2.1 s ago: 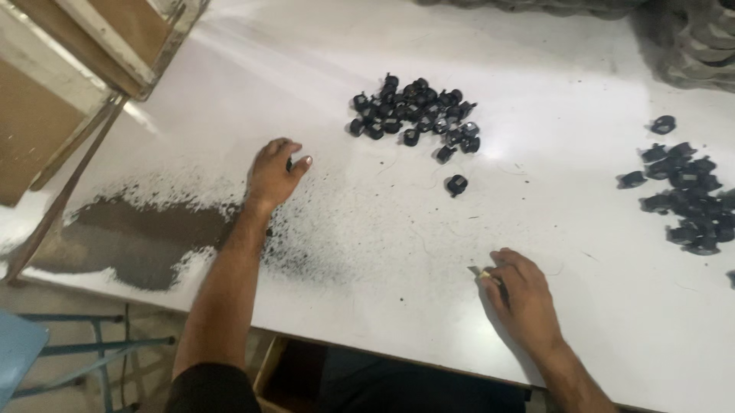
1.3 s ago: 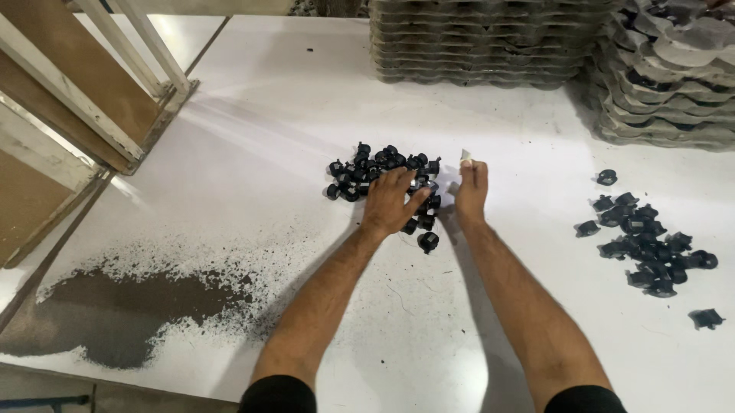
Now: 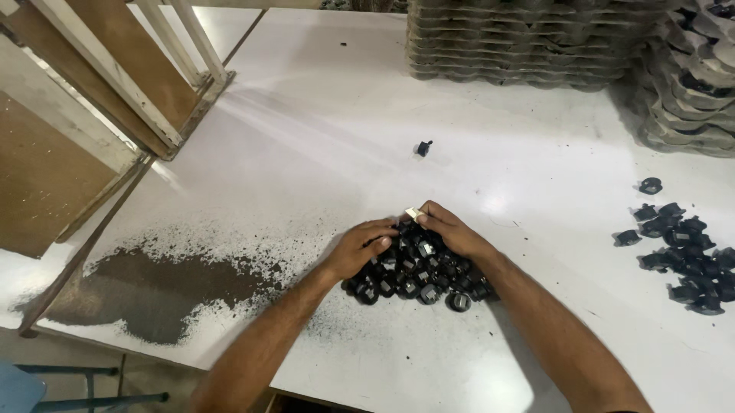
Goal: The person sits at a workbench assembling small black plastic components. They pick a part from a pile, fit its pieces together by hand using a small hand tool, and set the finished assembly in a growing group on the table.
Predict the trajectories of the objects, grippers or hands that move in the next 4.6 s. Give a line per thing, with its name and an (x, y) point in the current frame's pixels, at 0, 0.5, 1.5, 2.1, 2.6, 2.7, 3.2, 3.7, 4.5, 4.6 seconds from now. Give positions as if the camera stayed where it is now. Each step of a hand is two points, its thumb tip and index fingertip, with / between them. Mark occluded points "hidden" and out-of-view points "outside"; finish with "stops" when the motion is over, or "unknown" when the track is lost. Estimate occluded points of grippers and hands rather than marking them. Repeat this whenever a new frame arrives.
small blade tool with taped handle: (415, 215) (403, 144) (361, 264) (490, 345) (488, 344) (488, 344) (488, 344) (489, 347) (481, 376) (482, 378)
pile of black plastic bobbins: (416, 268) (404, 274) (379, 322) (360, 324) stops
black plastic bobbin: hidden hidden (438, 380) (438, 380) (438, 380) (438, 380) (438, 380) (433, 376) (470, 404) (469, 405)
black plastic bobbin: (424, 148) (402, 155) hidden hidden hidden hidden hidden hidden hidden hidden
left hand: (403, 230)/(409, 217) (342, 228)/(351, 208) (363, 295)/(361, 261) outside outside outside outside (441, 390)/(424, 362) outside/(440, 410) outside
right hand: (402, 196)/(400, 210) (377, 121)/(376, 136) (355, 262)/(346, 266) (488, 353)/(494, 346) outside outside outside (495, 363)/(504, 354) outside/(475, 385) outside/(475, 388)

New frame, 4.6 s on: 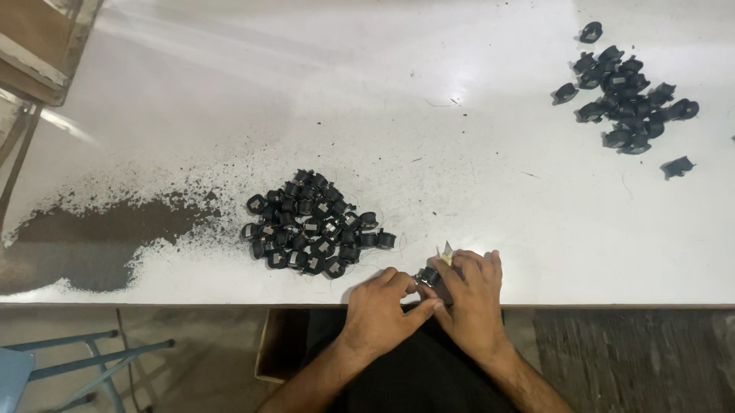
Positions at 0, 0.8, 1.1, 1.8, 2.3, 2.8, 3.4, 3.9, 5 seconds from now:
small blade tool with taped handle: (447, 255) (436, 303) (432, 301) (431, 303) (429, 312) (430, 310) (428, 262) (431, 266) (432, 268)
left hand: (434, 308)/(411, 298) (413, 286)/(405, 275) (408, 287)/(403, 276) (408, 288)/(408, 282) (407, 287)/(405, 281) (404, 287)/(406, 277) (406, 274)/(404, 266) (405, 292)/(405, 283) (402, 284)/(396, 280)
right hand: (430, 298)/(434, 262) (431, 310)/(438, 298) (426, 300)/(430, 289) (423, 300)/(425, 291) (421, 309)/(426, 302) (422, 305)/(421, 297) (414, 295)/(420, 268) (418, 298)/(424, 273) (421, 301)/(427, 275)

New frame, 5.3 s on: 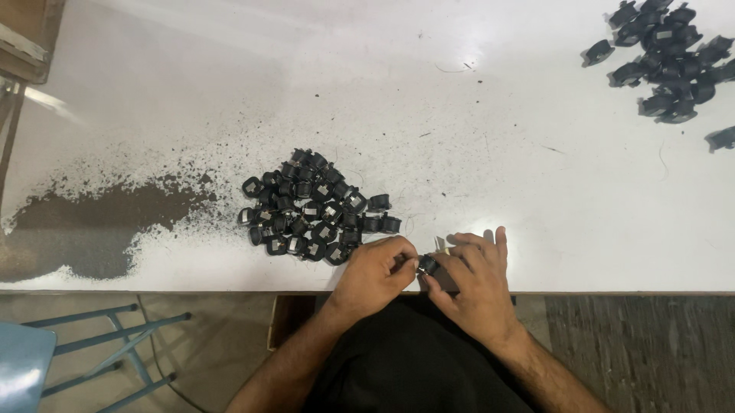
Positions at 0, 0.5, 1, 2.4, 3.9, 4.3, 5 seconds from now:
small blade tool with taped handle: (441, 247) (449, 260) (439, 292) (442, 248) (441, 289) (439, 290) (438, 295)
black plastic bobbin: (427, 265) (430, 264) (433, 265) (481, 212) stops
black plastic bobbin: (390, 225) (390, 225) (390, 225) (425, 268) stops
left hand: (416, 263)/(413, 257) (417, 271)/(410, 269) (419, 273)/(412, 269) (417, 280)/(425, 247) (417, 275)/(415, 266) stops
right hand: (427, 283)/(435, 258) (438, 284)/(440, 269) (433, 292)/(438, 284) (429, 284)/(434, 257) (435, 290)/(440, 281) (433, 288)/(437, 280) (432, 291)/(434, 286)

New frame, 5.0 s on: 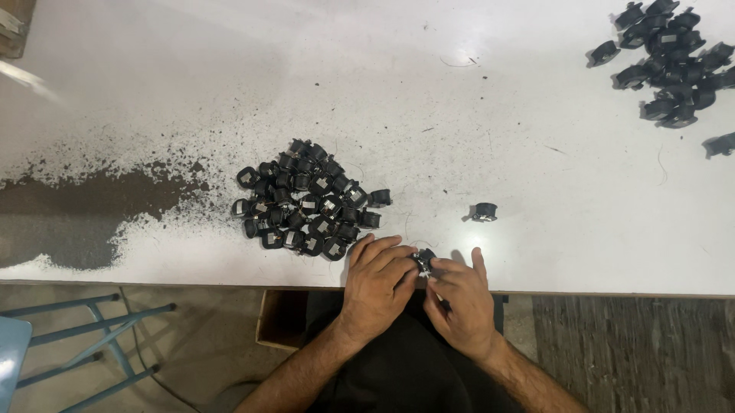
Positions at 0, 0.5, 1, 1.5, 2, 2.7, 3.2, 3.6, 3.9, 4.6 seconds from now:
small blade tool with taped handle: (435, 293) (466, 255) (441, 243) (443, 244) (440, 245) (438, 290) (466, 254) (432, 252) (434, 249) (439, 277)
black plastic bobbin: (424, 260) (424, 259) (424, 262) (426, 262) (426, 263) (430, 265) (469, 229) stops
black plastic bobbin: (370, 219) (370, 219) (370, 219) (370, 219) (370, 219) (370, 219) (368, 212) (410, 268) stops
left hand: (413, 273)/(414, 264) (409, 272)/(410, 249) (407, 263)/(409, 248) (408, 271)/(407, 261) (407, 266)/(404, 259) (418, 275)/(412, 270) (368, 221)/(376, 209) (420, 273)/(405, 256) (394, 276)/(399, 241) (408, 279)/(400, 268)
right hand: (428, 288)/(431, 284) (455, 273)/(451, 260) (426, 279)/(436, 256) (426, 277)/(437, 256) (427, 280)/(437, 257) (433, 290)/(437, 282) (466, 270)/(461, 263) (415, 294)/(427, 262) (419, 283)/(427, 261) (430, 291)/(428, 279)

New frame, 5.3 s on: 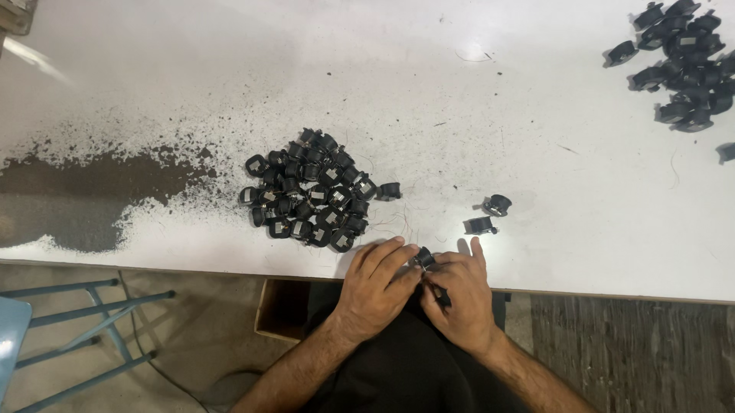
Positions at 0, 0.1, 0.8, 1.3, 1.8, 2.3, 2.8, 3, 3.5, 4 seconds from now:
small blade tool with taped handle: (432, 286) (432, 285) (433, 289) (450, 241) (440, 246) (440, 248) (448, 287) (440, 283) (475, 257) (424, 271)
black plastic bobbin: (424, 258) (422, 258) (420, 259) (422, 256) (425, 263) (429, 263) (431, 260) (432, 260) (468, 230) (472, 221)
left hand: (414, 277)/(416, 267) (418, 272)/(415, 262) (410, 268)/(411, 259) (413, 268)/(416, 236) (409, 267)/(410, 258) (418, 263)/(416, 255) (417, 268)/(409, 267) (417, 272)/(410, 269) (378, 251)/(399, 232) (364, 246)/(377, 221)
right hand: (425, 285)/(430, 277) (425, 286)/(429, 278) (425, 285)/(427, 281) (433, 277)/(441, 253) (426, 278)/(436, 258) (426, 279)/(437, 258) (438, 285)/(445, 274) (434, 285)/(440, 274) (467, 255)/(471, 240) (429, 279)/(431, 265)

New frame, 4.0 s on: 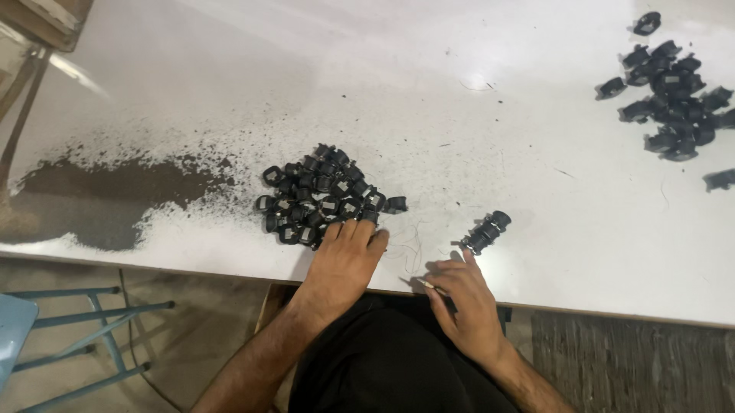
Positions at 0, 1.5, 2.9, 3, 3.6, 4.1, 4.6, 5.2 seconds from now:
small blade tool with taped handle: (426, 283) (438, 257) (433, 300) (423, 297) (424, 301) (434, 251) (433, 255) (430, 259)
black plastic bobbin: (359, 234) (420, 270) (418, 270) stops
left hand: (370, 256)/(383, 232) (402, 286)/(400, 280) (407, 280)/(406, 276) (408, 282)/(408, 277) (402, 281)/(407, 275) (403, 276)/(400, 270) (399, 281)/(397, 283) (403, 287)/(400, 282)
right hand: (431, 291)/(433, 277) (419, 283)/(432, 265) (425, 299)/(430, 295) (422, 301)/(428, 299) (420, 296)/(420, 292) (418, 288)/(429, 261) (416, 289)/(426, 268) (415, 291)/(427, 270)

